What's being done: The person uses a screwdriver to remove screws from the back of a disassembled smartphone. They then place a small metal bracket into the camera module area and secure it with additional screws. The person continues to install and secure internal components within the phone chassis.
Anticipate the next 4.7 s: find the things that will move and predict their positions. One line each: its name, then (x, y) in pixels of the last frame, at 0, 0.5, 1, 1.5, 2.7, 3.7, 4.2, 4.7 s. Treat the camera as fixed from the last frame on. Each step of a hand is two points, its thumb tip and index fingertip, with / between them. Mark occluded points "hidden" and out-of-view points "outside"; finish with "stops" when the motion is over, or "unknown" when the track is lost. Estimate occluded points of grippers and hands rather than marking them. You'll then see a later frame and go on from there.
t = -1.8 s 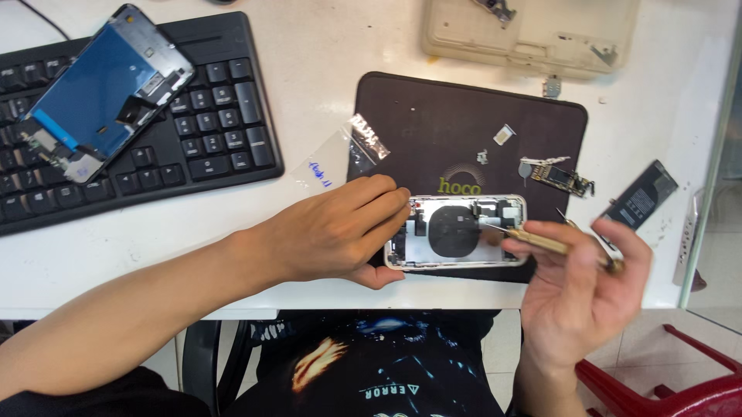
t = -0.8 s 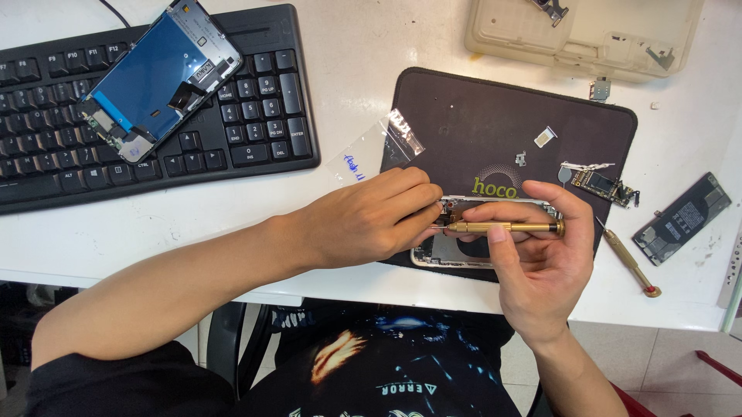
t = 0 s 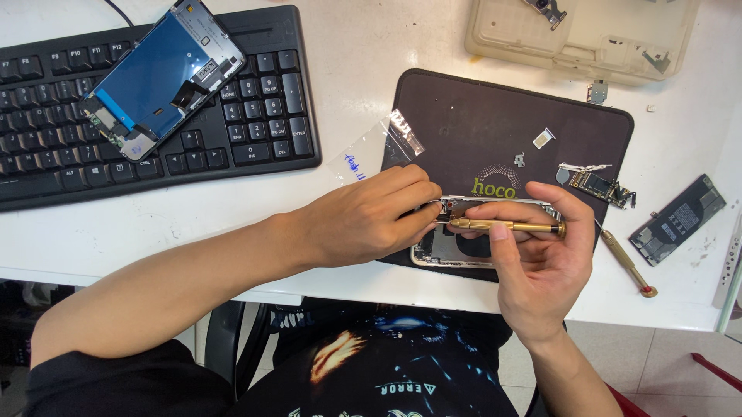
gold precision screwdriver: (500, 226) (500, 227) (498, 225) (540, 254) (478, 248) (522, 258) (513, 248) (488, 251)
left hand: (428, 230)/(435, 208) (430, 230)/(434, 212) (429, 232)/(435, 210) (417, 281)/(431, 208) (430, 278)/(436, 208) (424, 277)/(451, 224) (427, 281)/(451, 230) (433, 272)/(448, 200)
right hand: (500, 222)/(531, 189) (500, 223)/(532, 190) (500, 221)/(529, 188) (538, 248)/(587, 232) (475, 265)/(502, 262) (514, 263)/(556, 251) (507, 249)/(544, 234) (484, 265)/(516, 261)

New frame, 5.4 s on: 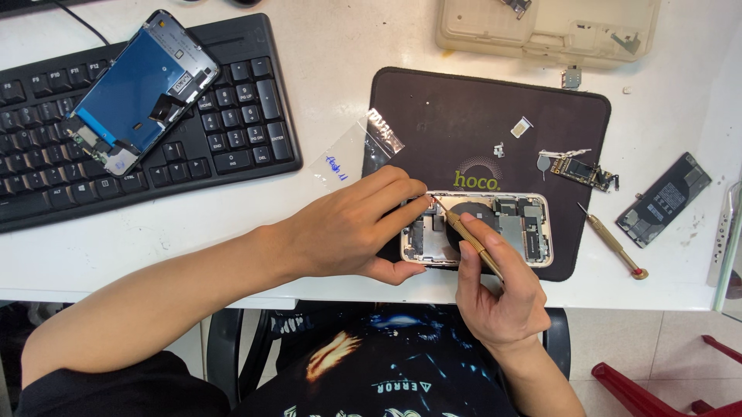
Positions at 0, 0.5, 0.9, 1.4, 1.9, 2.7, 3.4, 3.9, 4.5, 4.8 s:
gold precision screwdriver: (471, 240) (468, 238) (465, 237) (447, 232) (443, 234) (441, 233) (439, 232) (439, 232) (451, 246) (474, 247)
right hand: (464, 244)/(497, 234) (462, 240)/(491, 227) (456, 238)/(484, 225) (443, 239)/(454, 236) (426, 243)/(447, 236) (439, 240)/(448, 229) (435, 244)/(446, 232) (433, 249)/(446, 234) (446, 253)/(465, 239) (467, 254)/(491, 235)

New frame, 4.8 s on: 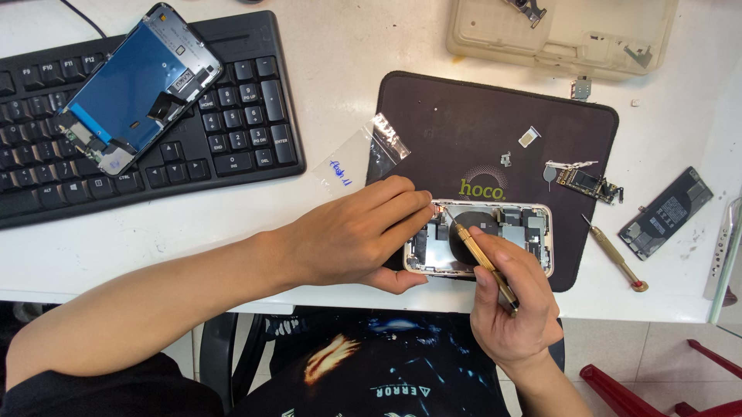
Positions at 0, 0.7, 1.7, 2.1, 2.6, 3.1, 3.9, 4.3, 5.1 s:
gold precision screwdriver: (481, 258) (479, 248) (467, 226) (462, 227) (458, 227) (610, 294) (461, 239) stops
left hand: (419, 283)/(428, 209) (415, 282)/(434, 209) (409, 289)/(442, 200) (412, 291)/(445, 201) (413, 290)/(444, 204) (424, 290)/(439, 201) (425, 290)/(431, 203) (424, 292)/(430, 203) (422, 289)/(426, 222)
right hand: (473, 265)/(499, 247) (473, 257)/(497, 238) (452, 218)/(458, 203) (451, 218)/(455, 208) (452, 220)/(455, 210) (610, 305)/(587, 245) (461, 258)/(483, 260) (460, 254)/(482, 255) (460, 255)/(487, 252)

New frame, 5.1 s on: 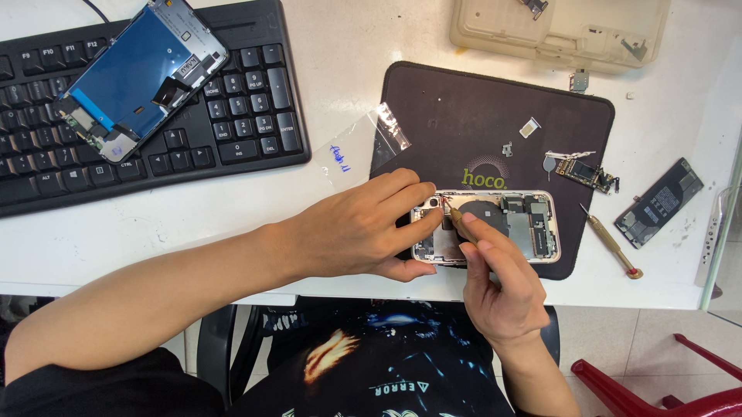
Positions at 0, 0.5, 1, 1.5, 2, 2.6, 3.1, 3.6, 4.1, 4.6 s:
gold precision screwdriver: (466, 229) (455, 227) (464, 230) (479, 234) (481, 232) (524, 224) (531, 226) (558, 187) (544, 165) (540, 159)
left hand: (427, 278)/(431, 212) (425, 277)/(431, 212) (426, 279)/(431, 214) (421, 277)/(430, 212) (411, 277)/(425, 214) (425, 245)/(415, 228) (428, 240)/(423, 227) (423, 269)/(430, 216) (420, 270)/(426, 220) (419, 271)/(424, 222)
right hand: (465, 245)/(493, 240) (453, 242)/(466, 246) (464, 245)/(485, 245) (474, 239)/(497, 226) (482, 243)/(504, 228) (541, 221)/(554, 208) (549, 222)/(561, 205) (556, 185)/(587, 154) (545, 159)/(579, 119) (543, 152)/(574, 113)

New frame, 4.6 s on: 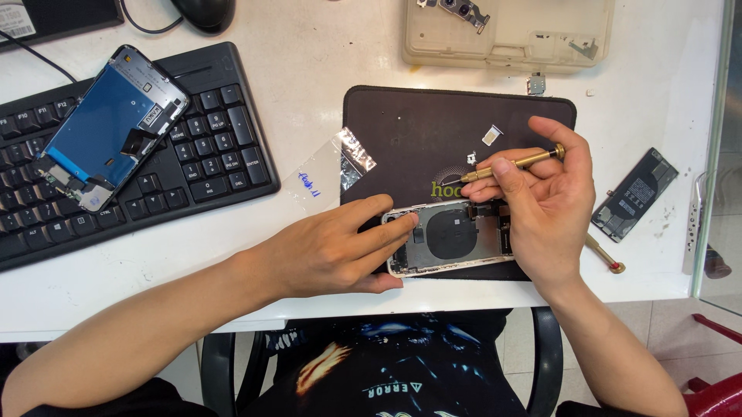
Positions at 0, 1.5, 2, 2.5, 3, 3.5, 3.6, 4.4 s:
gold precision screwdriver: (503, 168) (504, 165) (508, 165) (454, 252) (440, 244) (435, 244) (433, 243) (425, 243)
right hand: (504, 161)/(530, 120) (504, 155)/(531, 112) (510, 155)/(538, 116) (448, 266)/(473, 269) (436, 258)/(455, 255) (432, 259)/(449, 255) (431, 258)/(449, 255) (413, 258)/(433, 248)

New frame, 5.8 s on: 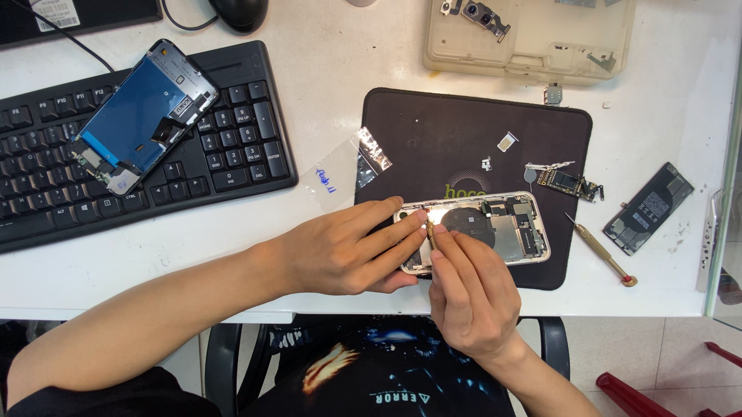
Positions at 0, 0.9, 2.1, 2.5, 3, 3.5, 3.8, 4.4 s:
gold precision screwdriver: (434, 240) (436, 240) (436, 241) (435, 239) (437, 243) (437, 243) (434, 239) (628, 313)
left hand: (415, 284)/(418, 231) (415, 283)/(420, 230) (416, 282)/(419, 231) (416, 284)/(422, 233) (415, 282)/(420, 231) (418, 283)/(421, 232) (416, 284)/(419, 232) (403, 279)/(432, 204)
right hand: (434, 261)/(439, 248) (432, 260)/(444, 245) (434, 263)/(445, 243) (433, 260)/(444, 242) (432, 264)/(447, 240) (427, 266)/(444, 243) (430, 262)/(443, 242) (597, 285)/(623, 260)

